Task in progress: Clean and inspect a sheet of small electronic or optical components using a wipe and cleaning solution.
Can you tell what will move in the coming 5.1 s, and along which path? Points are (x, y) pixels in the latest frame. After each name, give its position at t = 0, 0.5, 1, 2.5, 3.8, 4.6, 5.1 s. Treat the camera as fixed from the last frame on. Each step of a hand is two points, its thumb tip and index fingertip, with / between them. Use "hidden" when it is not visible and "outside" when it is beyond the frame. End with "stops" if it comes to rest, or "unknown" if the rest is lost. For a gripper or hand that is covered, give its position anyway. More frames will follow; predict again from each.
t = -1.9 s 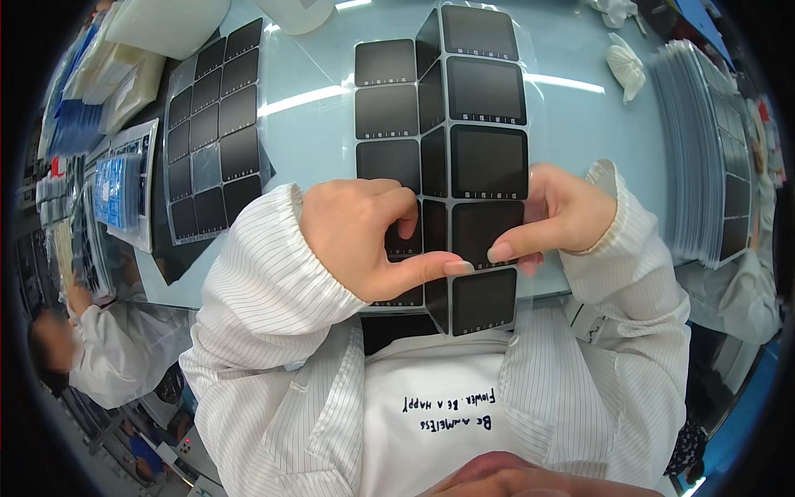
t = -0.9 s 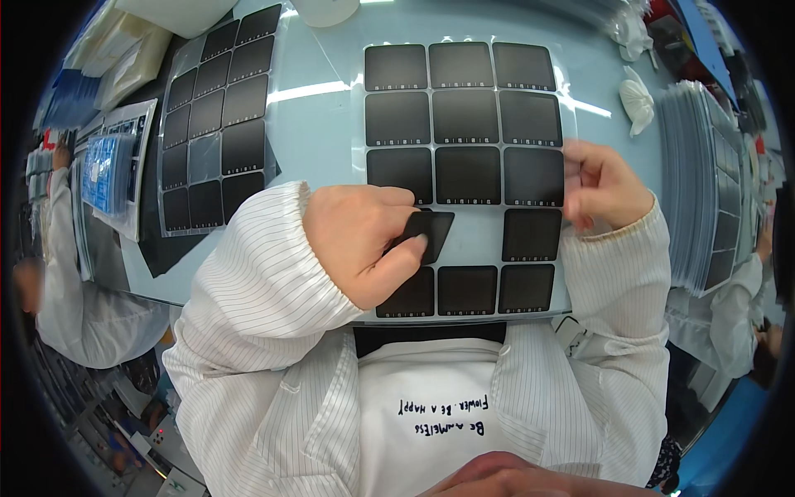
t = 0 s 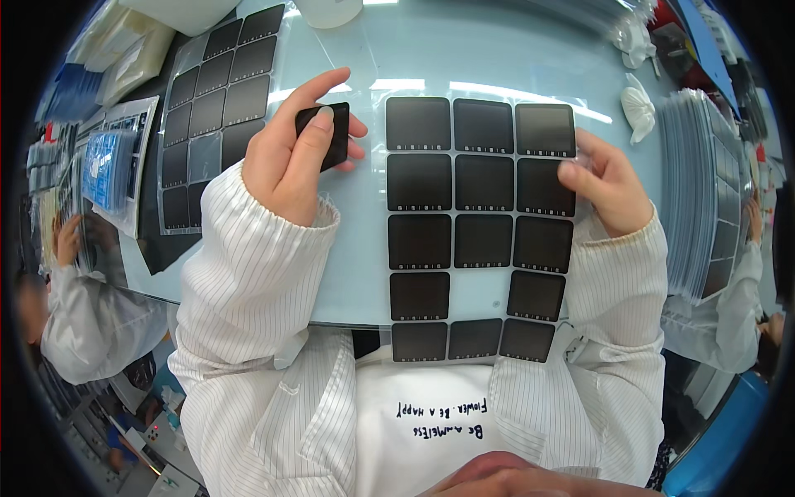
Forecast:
clear sheet of black panels: (482, 240) (477, 252) (476, 271) (431, 231) (461, 218) (442, 228) (438, 209)
small black panel: (323, 135) (307, 130) (312, 183) hidden hidden hidden hidden
small black panel: (419, 124) (394, 133) (388, 186) hidden hidden hidden hidden
left hand: (319, 114)/(345, 85) (355, 97)/(362, 104) (340, 147)/(375, 161) (259, 52)/(278, 33) (157, 270)/(153, 268) (341, 105)/(330, 60) (336, 91)/(340, 38)
right hand: (561, 162)/(540, 139) (567, 153)/(541, 131) (556, 177)/(531, 153) (520, 150)/(502, 141) (530, 135)/(517, 119) (522, 132)/(525, 99) (533, 134)/(558, 88)

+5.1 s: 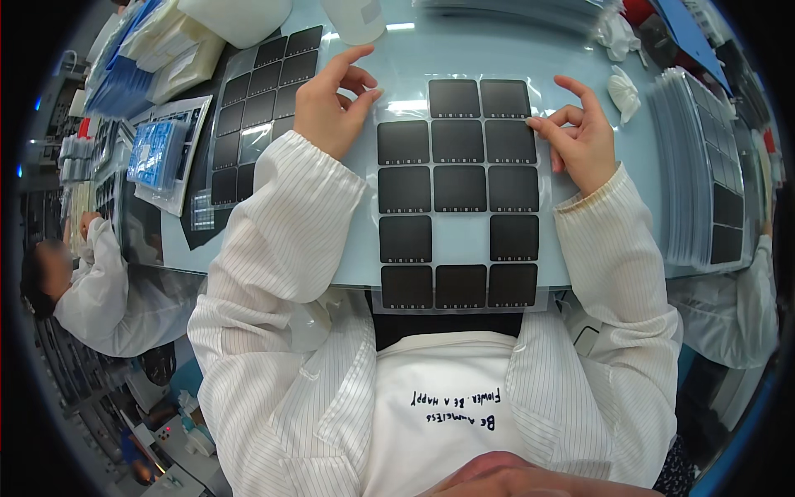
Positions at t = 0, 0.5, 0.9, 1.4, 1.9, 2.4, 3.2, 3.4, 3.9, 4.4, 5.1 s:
partly filled clear sheet of black panels: (258, 111) (258, 111) (258, 111) (266, 106) (262, 111) (285, 105) (219, 170) (212, 180) (254, 157) (255, 176) (260, 190)
small black panel: (271, 51) (271, 51) (271, 51) (257, 56) (246, 66) (265, 59) (224, 71) (219, 84) (276, 69) (311, 80) (367, 104)
small black panel: (304, 40) (304, 40) (304, 40) (292, 45) (277, 52) (295, 45) (293, 76) (305, 82) (354, 96) (365, 128) (380, 175)
left hand: (373, 91)/(375, 49) (339, 64)/(337, 38) (225, 81)/(215, 78) (261, 85)/(220, 82) (279, 90)/(222, 89) (244, 79)/(231, 90) (199, 60)/(218, 51) (205, 63)/(228, 57) (235, 51)/(239, 57) (232, 61)/(242, 58) (272, 60)/(278, 62)
right hand: (536, 122)/(555, 83) (507, 149)/(507, 81) (504, 159)/(497, 85) (518, 135)/(543, 61) (537, 115)/(563, 63) (557, 100)/(563, 71) (480, 90)/(485, 44) (286, 72)/outside (326, 27)/(329, 24) (316, 131)/(322, 103) (388, 151)/(364, 87)

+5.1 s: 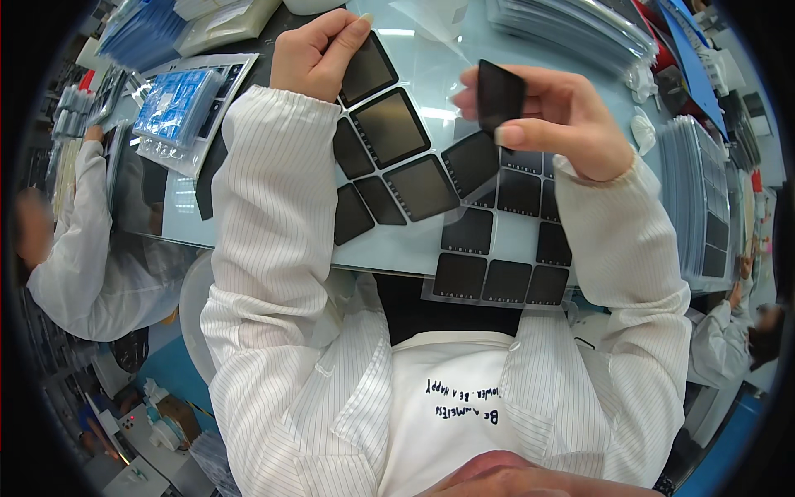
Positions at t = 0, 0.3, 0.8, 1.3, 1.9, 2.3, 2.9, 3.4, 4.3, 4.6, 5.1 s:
partly filled clear sheet of black panels: (353, 149) (330, 124) (328, 126) (329, 129) (329, 127) (335, 135) (350, 129) (316, 95) (325, 74) stops
small black panel: (499, 96) (488, 102) (476, 108) (474, 100) (477, 100) stops
small black panel: (472, 163) (428, 109) (427, 113) (431, 116) (434, 113) (430, 129) (499, 133) (599, 104) (520, 241) stops
left hand: (368, 27)/(363, 33) (316, 16)/(311, 25) (308, 9)/(306, 18) (311, 10)/(308, 18) (303, 8)/(305, 14) (313, 12)/(314, 23) (333, 11)/(331, 25) (269, 13)/(267, 21) (449, 114)/(472, 83) (446, 121)/(470, 87) (445, 123)/(461, 89)
right hand: (500, 142)/(469, 80) (546, 98)/(550, 50) (486, 128)/(488, 102) (480, 119)/(487, 95) (450, 127)/(449, 99) (422, 174)/(403, 139) (484, 165)/(463, 119) (576, 124)/(576, 93) (516, 274)/(529, 226) (518, 270)/(529, 220) (515, 275)/(527, 219)

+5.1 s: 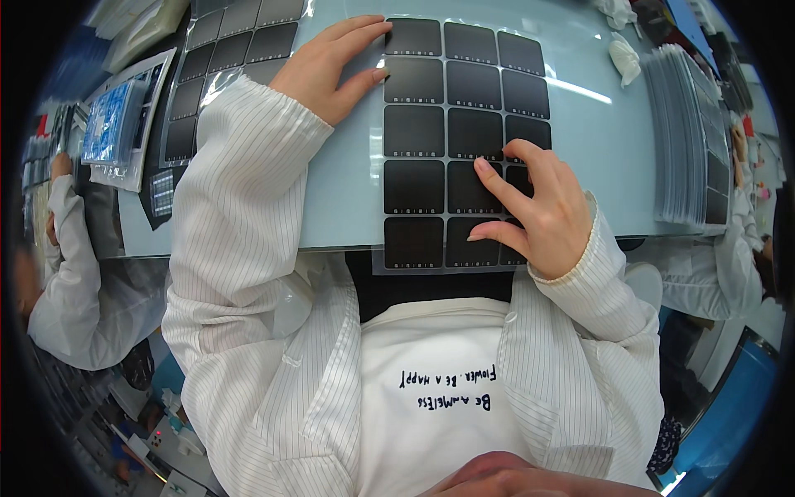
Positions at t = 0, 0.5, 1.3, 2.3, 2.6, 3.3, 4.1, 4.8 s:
clear sheet of black panels: (475, 133) (475, 133) (473, 90) stops
small black panel: (414, 37) (416, 36) (415, 12) stops
small black panel: (475, 188) (480, 187) (479, 142) stops
crumpled white wipe: (624, 60) (624, 60) (624, 58) (414, 186) (455, 73) (413, 88) (391, 202) (462, 35)
left hand: (376, 69)/(389, 28) (376, 70)/(390, 25) (382, 61)/(393, 12) (379, 69)/(397, 16) (378, 70)/(382, 18) (381, 69)/(391, 14) (353, 53)/(380, 14) (356, 48)/(385, 12)
right hand: (482, 232)/(488, 164) (496, 272)/(479, 252) (627, 61)/(645, 50) (444, 179)/(432, 140) (465, 102)/(470, 72) (439, 107)/(443, 76) (416, 198)/(412, 168) (442, 57)/(462, 41)

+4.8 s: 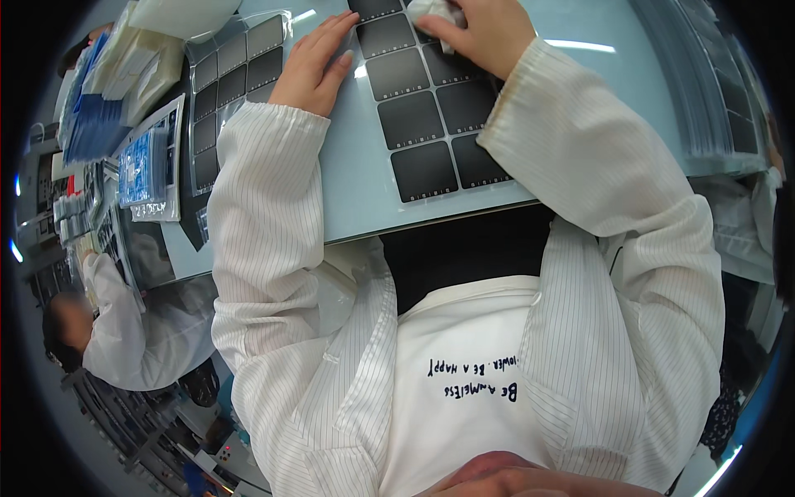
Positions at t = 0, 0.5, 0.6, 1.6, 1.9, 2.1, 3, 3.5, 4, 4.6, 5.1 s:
crumpled white wipe: (434, 14) (456, 11) (416, 60) (448, 196) (541, 63) (495, 185) (521, 176) (432, 123) (397, 124) (380, 6) outside
right hand: (420, 41)/(435, 19) (430, 43)/(441, 19) (426, 81)/(430, 51) (471, 197)/(467, 163) (529, 85)/(539, 68) (509, 189)/(513, 161) (535, 186)/(529, 155) (448, 125)/(435, 94) (410, 119)/(397, 86) (383, 16)/outside outside

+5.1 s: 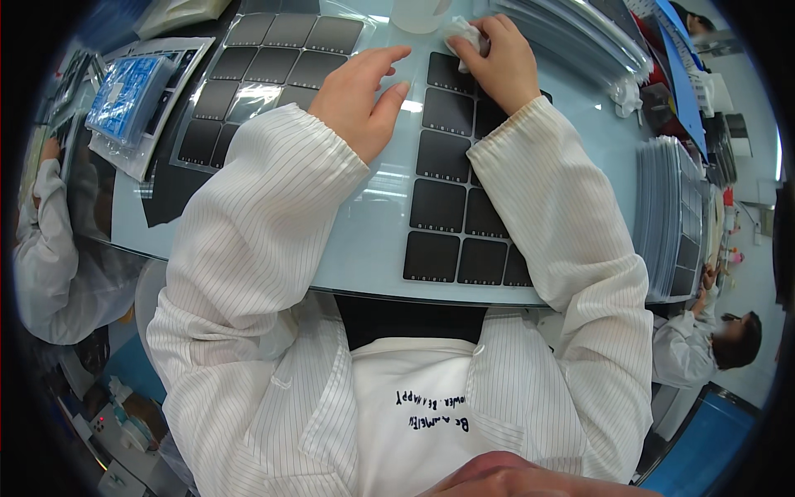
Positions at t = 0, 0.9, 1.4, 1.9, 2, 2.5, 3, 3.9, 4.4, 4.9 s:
clear sheet of black panels: (489, 164) (489, 164) (489, 164) (489, 164) (489, 164) (497, 175) (491, 212) (498, 195) (492, 189) (521, 180)
small black panel: (450, 72) (450, 72) (450, 72) (450, 72) (450, 72) (457, 79) (457, 107) (447, 90) stops
small black panel: (486, 214) (486, 214) (486, 214) (486, 214) (486, 214) (492, 220) (480, 258) (497, 240) (487, 235) (527, 227)
crumpled white wipe: (465, 37) (553, 95) (587, 140) (599, 152) stops
left hand: (398, 86)/(402, 53) (396, 84)/(405, 62) (401, 106)/(408, 81) (397, 85)/(395, 71) (389, 78)/(391, 71) (391, 80)/(388, 71) (399, 171)/(434, 127) (403, 167)/(431, 138) (399, 157)/(428, 132) (411, 160)/(433, 134)
right hand: (447, 47)/(466, 31) (537, 98)/(553, 90) (580, 142)/(592, 127) (600, 219)/(594, 194) (591, 228)/(575, 204) (557, 211)/(552, 193) (532, 269)/(537, 259) (558, 246)/(551, 230) (504, 325)/(517, 271) (569, 295)/(569, 249)

